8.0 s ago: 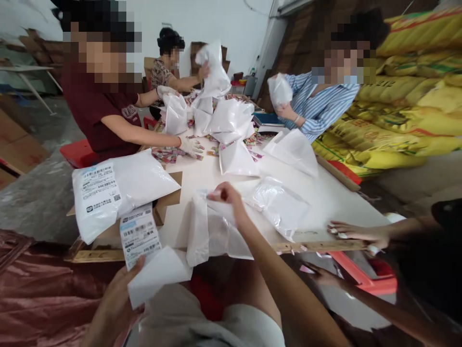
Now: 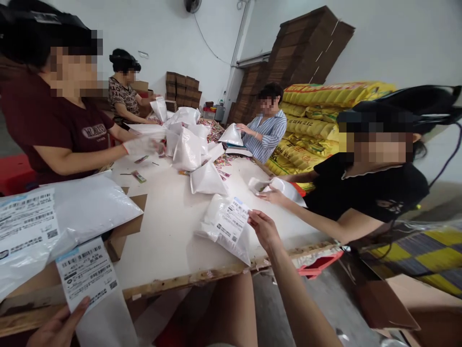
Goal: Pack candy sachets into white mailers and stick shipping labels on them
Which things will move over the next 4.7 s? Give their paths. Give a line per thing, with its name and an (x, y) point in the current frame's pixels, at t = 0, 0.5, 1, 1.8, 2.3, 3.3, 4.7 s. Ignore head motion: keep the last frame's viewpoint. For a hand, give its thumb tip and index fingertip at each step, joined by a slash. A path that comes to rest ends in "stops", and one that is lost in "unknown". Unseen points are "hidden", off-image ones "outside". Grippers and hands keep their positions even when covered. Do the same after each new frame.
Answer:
white mailer: (225, 227) (225, 228) (224, 228) (141, 250) hidden hidden hidden
strip of shipping labels: hidden hidden (110, 272) (109, 273) (108, 275) (89, 297) (103, 294)
shipping label: (233, 220) (226, 215) (224, 221) (167, 221) hidden hidden hidden
shipping label: hidden hidden hidden hidden hidden (90, 325) (190, 308)
right hand: (248, 210)/(250, 215) (216, 225)/(222, 209) (223, 227)/(231, 215) (193, 215)/(182, 215) outside (107, 295)/(102, 267) (216, 273)/(217, 274)

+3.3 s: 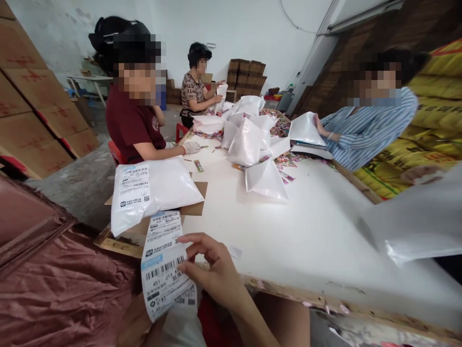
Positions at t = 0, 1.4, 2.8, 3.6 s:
white mailer: (419, 222) (419, 222) (419, 222) (277, 244)
shipping label: (165, 281) (257, 326) (293, 208) (257, 215)
left hand: (167, 308)/(163, 296) (170, 260)/(171, 254) (172, 259)/(173, 255) (171, 253)/(173, 254)
right hand: (180, 266)/(178, 240) (292, 303)/(292, 304) (317, 222)/(311, 223) (268, 214)/(289, 205)

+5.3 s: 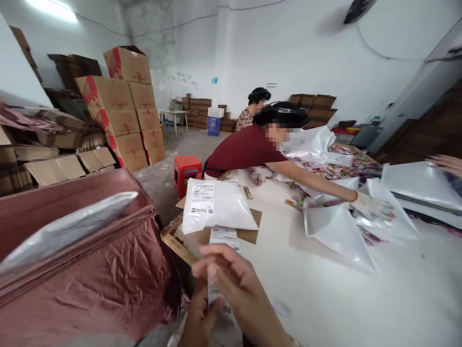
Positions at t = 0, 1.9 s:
right hand: (210, 262)/(204, 246) outside

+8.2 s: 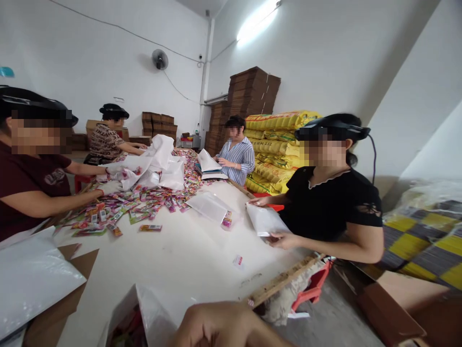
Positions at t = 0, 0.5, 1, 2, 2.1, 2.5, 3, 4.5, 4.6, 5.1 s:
white mailer: hidden hidden (144, 338) outside outside outside outside outside outside outside

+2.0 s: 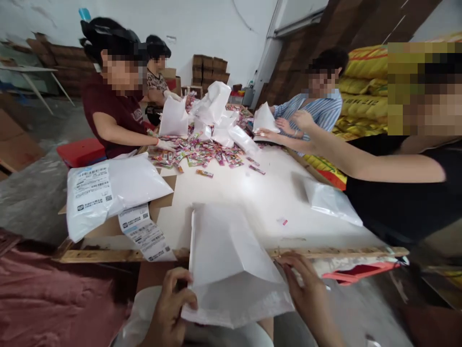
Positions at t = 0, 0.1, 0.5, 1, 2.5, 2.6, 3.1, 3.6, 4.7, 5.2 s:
white mailer: (231, 265) (229, 265) (227, 262) (222, 255) (224, 251) (223, 249) (223, 255) (219, 246) (207, 218) (207, 218)
strip of shipping labels: (146, 233) (146, 233) (146, 233) (146, 233) (146, 233) (146, 233) (146, 233) (146, 233) (146, 233) (145, 244)
left hand: (187, 299)/(190, 303) (179, 293)/(182, 293) (198, 278)/(197, 293) (192, 276)/(191, 293) (184, 290)/(198, 282) (183, 273)/(191, 272) (190, 262)/(187, 259) (182, 234)/(184, 225) (147, 248)/(135, 241) (138, 245)/(137, 242)
right hand: (283, 267)/(277, 266) (276, 282)/(269, 277) (194, 309)/(191, 302) (388, 326)/(383, 327) (270, 287)/(264, 286) (265, 273)/(262, 280) (255, 265)/(258, 277) (252, 257)/(231, 255) (192, 245)/(190, 244) (180, 246)/(180, 243)

